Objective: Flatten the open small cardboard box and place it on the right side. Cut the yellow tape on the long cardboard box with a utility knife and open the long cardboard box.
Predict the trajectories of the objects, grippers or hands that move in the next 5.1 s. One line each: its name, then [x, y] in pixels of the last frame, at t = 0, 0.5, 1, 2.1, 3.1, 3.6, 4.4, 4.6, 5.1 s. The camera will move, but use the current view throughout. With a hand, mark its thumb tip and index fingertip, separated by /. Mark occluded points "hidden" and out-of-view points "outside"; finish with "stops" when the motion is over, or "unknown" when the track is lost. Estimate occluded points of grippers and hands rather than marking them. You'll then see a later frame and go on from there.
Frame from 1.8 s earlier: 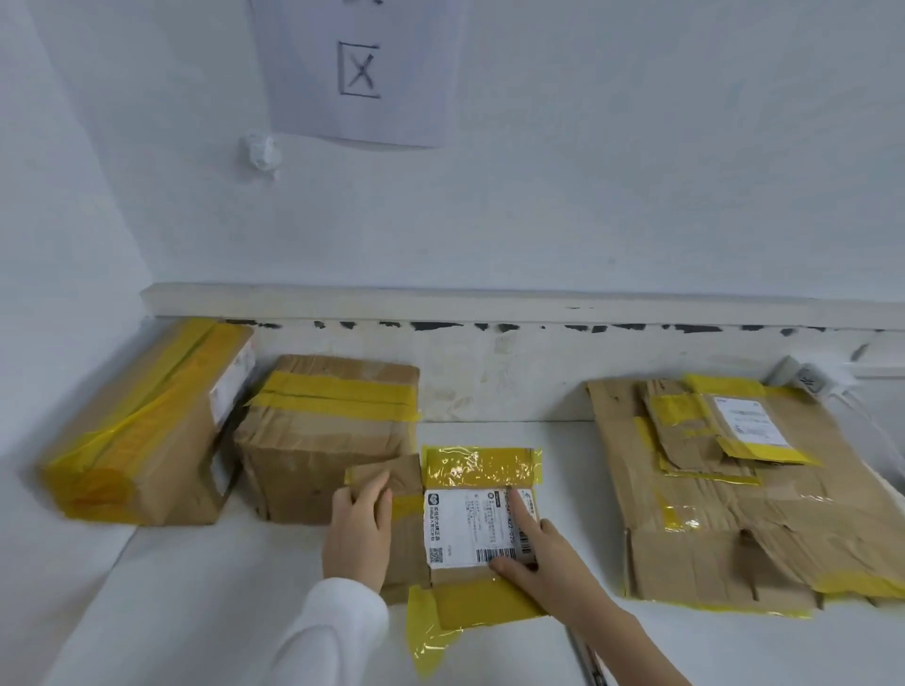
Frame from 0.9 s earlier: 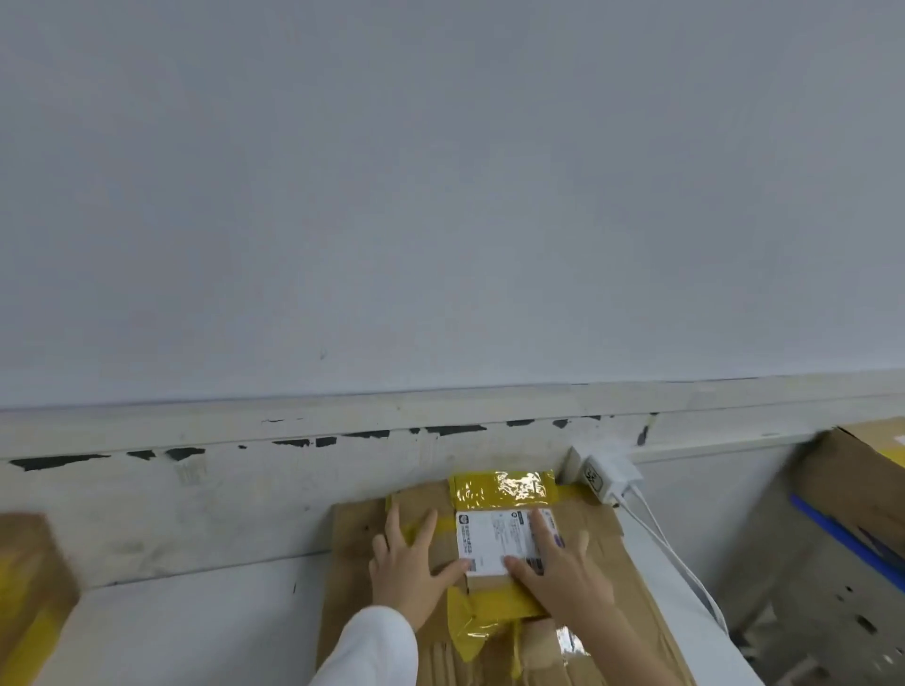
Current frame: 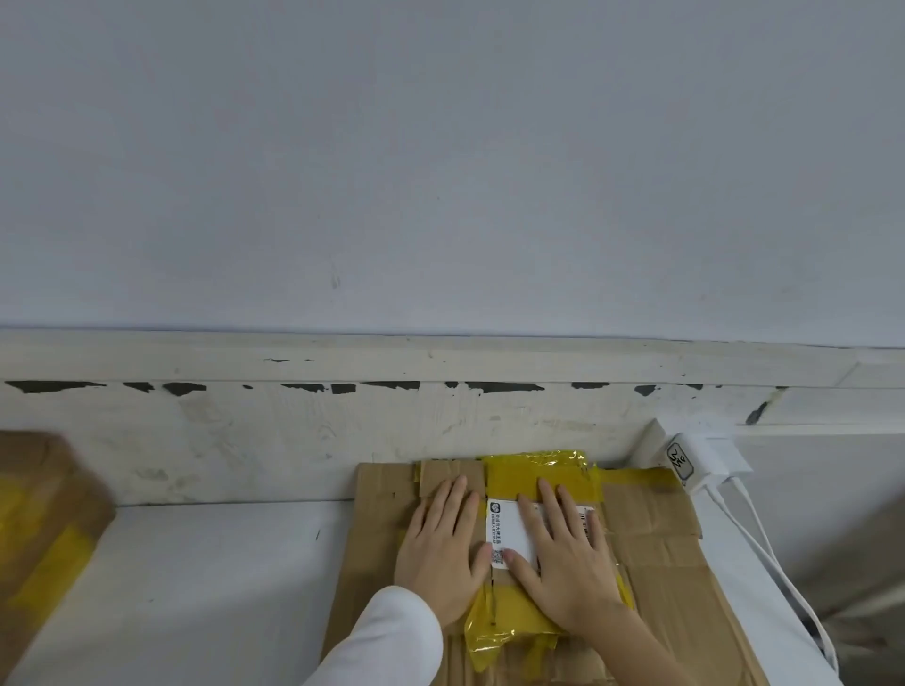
small cardboard box with white label: [506, 540] [529, 496] hidden [573, 470] stops
left hand: [491, 566]/[475, 525] [392, 547]/[397, 490] outside outside outside outside outside outside outside

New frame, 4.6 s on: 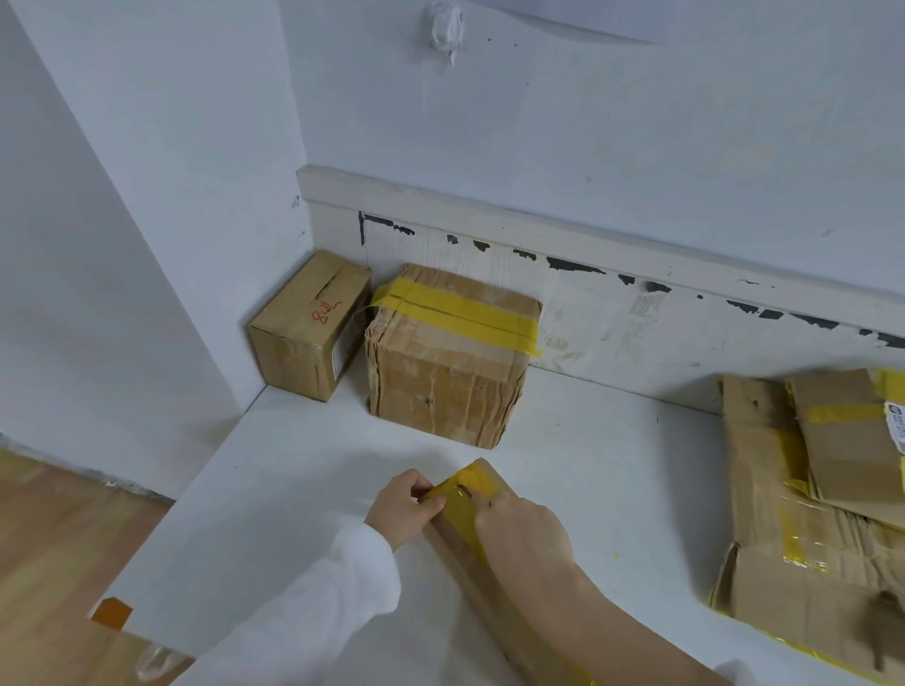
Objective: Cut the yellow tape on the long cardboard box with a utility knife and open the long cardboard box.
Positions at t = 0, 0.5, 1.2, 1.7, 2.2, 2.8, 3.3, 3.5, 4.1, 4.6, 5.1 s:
long cardboard box with yellow tape: [502, 580] [513, 589] [531, 600] [511, 578] [517, 549] [529, 557] [527, 558] [527, 558] [524, 561] [505, 571] [539, 572]
utility knife: [478, 502] [531, 574] outside outside [737, 616] [724, 610] [721, 640] [712, 657] outside [778, 673] [670, 634]
left hand: [438, 496]/[433, 495] [439, 498]/[435, 495] [519, 537]/[531, 502] [502, 529]/[496, 494] [546, 542]/[508, 486] [540, 548]/[523, 506] [542, 549]/[518, 508] [544, 548]/[518, 508] [545, 551]/[517, 512] [523, 546]/[490, 484] [533, 586]/[550, 497]
right hand: [506, 517]/[478, 490] [576, 583]/[528, 551] outside/[615, 675] outside [698, 596]/[687, 613] [666, 562]/[664, 591] outside/[682, 647] outside/[663, 670] outside [744, 648]/[716, 646] [620, 610]/[616, 609]

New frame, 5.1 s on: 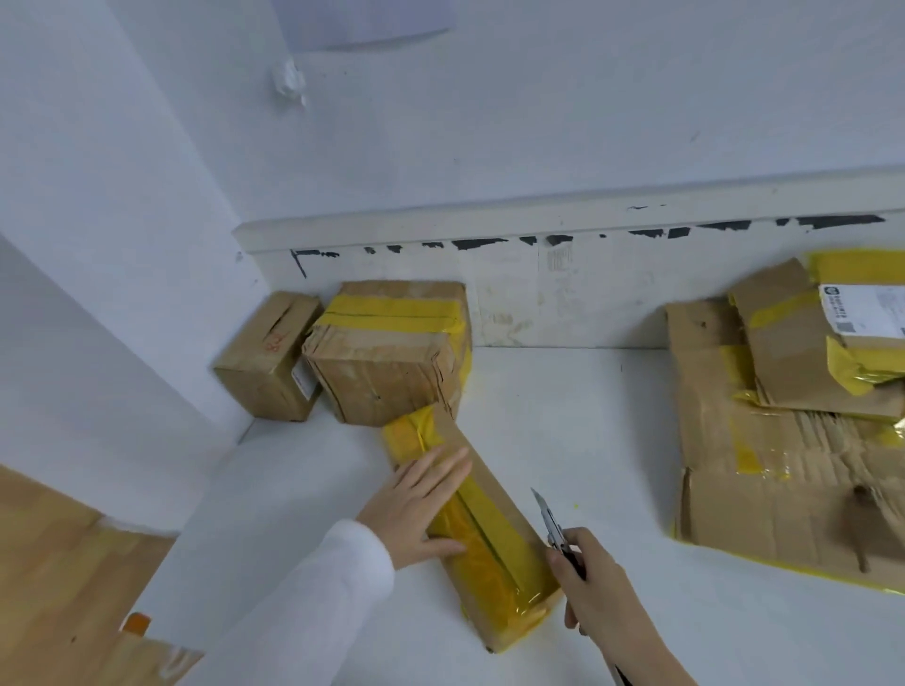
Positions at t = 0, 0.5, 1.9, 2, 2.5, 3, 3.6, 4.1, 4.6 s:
long cardboard box with yellow tape: [470, 526] [438, 543] [443, 544] [441, 543] [440, 541] [464, 518] [485, 421] [420, 416] [444, 422]
utility knife: [568, 554] [613, 512] [600, 556] [606, 562] [625, 597] [669, 550] [489, 372] [510, 411] [558, 394]
left hand: [468, 540]/[472, 456] [464, 529]/[443, 510] [458, 523]/[438, 492] [457, 523]/[437, 492] [469, 516]/[439, 489] [482, 574]/[443, 448] [428, 477]/[425, 431] [414, 362]/[392, 358] [424, 361]/[420, 342]
right hand: [550, 548]/[547, 549] [608, 501]/[595, 519] [587, 568]/[587, 550] [599, 632]/[607, 585] [587, 607]/[616, 604] [645, 545]/[644, 549] [452, 370]/[466, 366] [492, 382]/[489, 386] [542, 376]/[535, 364]

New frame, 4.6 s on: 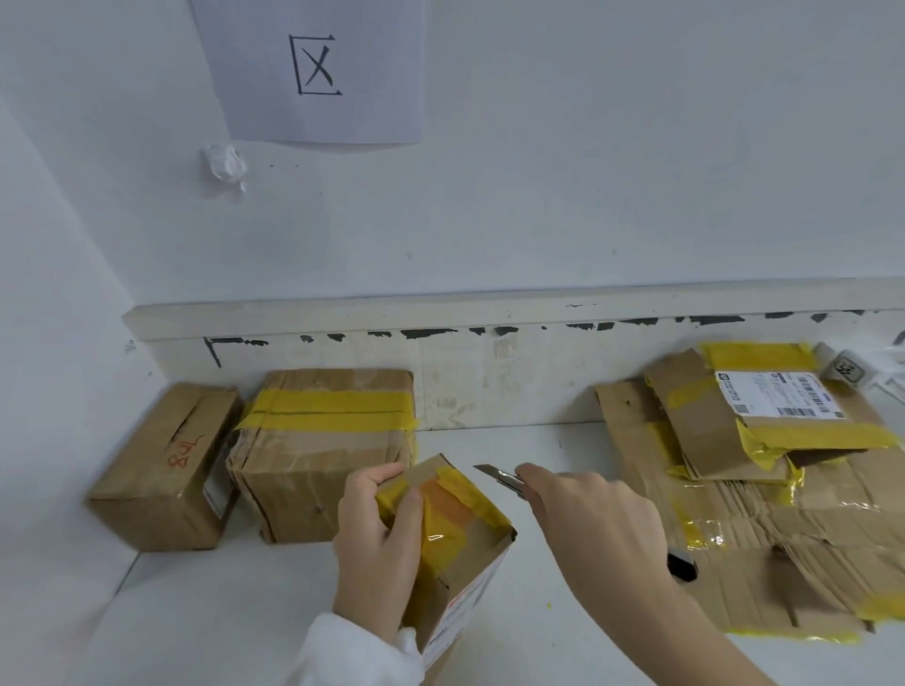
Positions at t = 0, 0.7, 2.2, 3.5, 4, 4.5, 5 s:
long cardboard box with yellow tape: [445, 559] [429, 572] outside outside outside outside outside
utility knife: [559, 509] [542, 519] [439, 620] outside outside outside outside
left hand: [413, 484]/[409, 466] [391, 500]/[394, 479] [361, 664]/[361, 648] [375, 636]/[385, 552] [454, 660]/[458, 623] [450, 665]/[443, 622] [540, 677]/[502, 628]
right hand: [540, 491]/[530, 478] [524, 501]/[489, 480] [436, 597]/[427, 588] outside outside outside [646, 652]/[637, 672]

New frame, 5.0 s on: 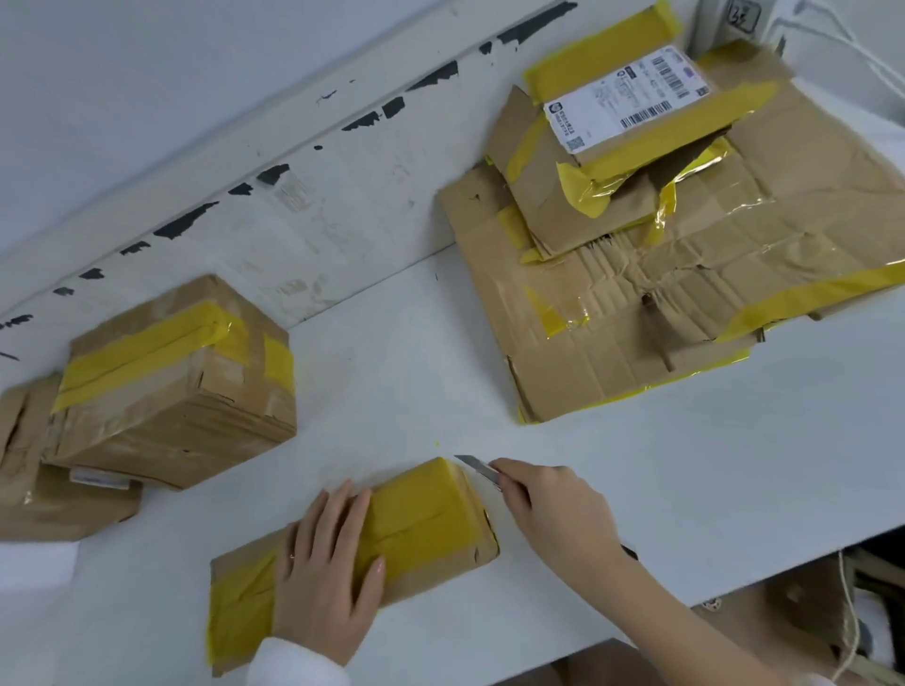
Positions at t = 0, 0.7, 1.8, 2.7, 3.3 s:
long cardboard box with yellow tape: [353, 559] [354, 559] [352, 560] [340, 528] [334, 544]
utility knife: [526, 495] [528, 494] [588, 574] [450, 450] [402, 513]
left hand: [381, 530]/[365, 492] [376, 540]/[360, 485] [381, 536]/[369, 511] [336, 514]/[289, 495] [281, 506]/[279, 475]
right hand: [503, 461]/[503, 479] [496, 466]/[497, 479] [522, 529]/[526, 518] [445, 451]/[453, 406] [315, 560]/[347, 481]

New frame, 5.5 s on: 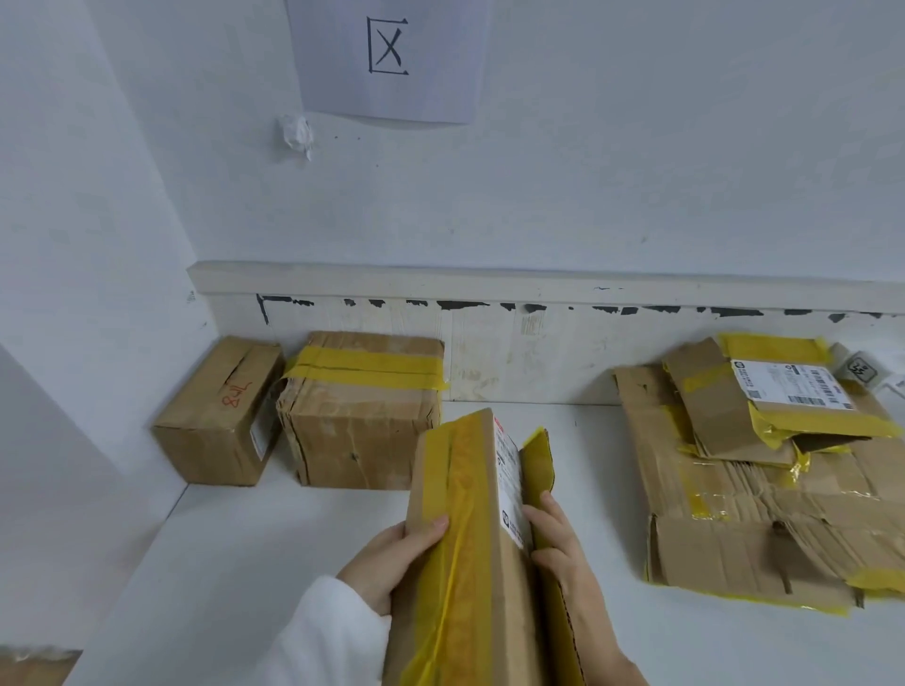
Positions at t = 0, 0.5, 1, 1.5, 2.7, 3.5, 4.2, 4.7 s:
long cardboard box with yellow tape: [467, 559] [471, 562] [461, 587] [484, 595] [471, 614] [483, 622] [489, 626] [497, 628]
utility knife: [592, 597] [592, 597] [577, 573] [584, 548] [483, 598] outside [615, 571] [585, 547]
left hand: [453, 523]/[457, 529] [477, 541]/[437, 505] [450, 556]/[419, 539] [458, 561]/[385, 518] [441, 526]/[429, 485] [459, 539]/[429, 497] [447, 538]/[427, 487] [468, 536]/[418, 478]
right hand: [517, 541]/[492, 526] [459, 560]/[499, 501] [561, 570]/[586, 564] [577, 551]/[578, 549] [508, 600]/[498, 611] outside/[598, 670] [630, 604]/[598, 538] [561, 566]/[564, 521]

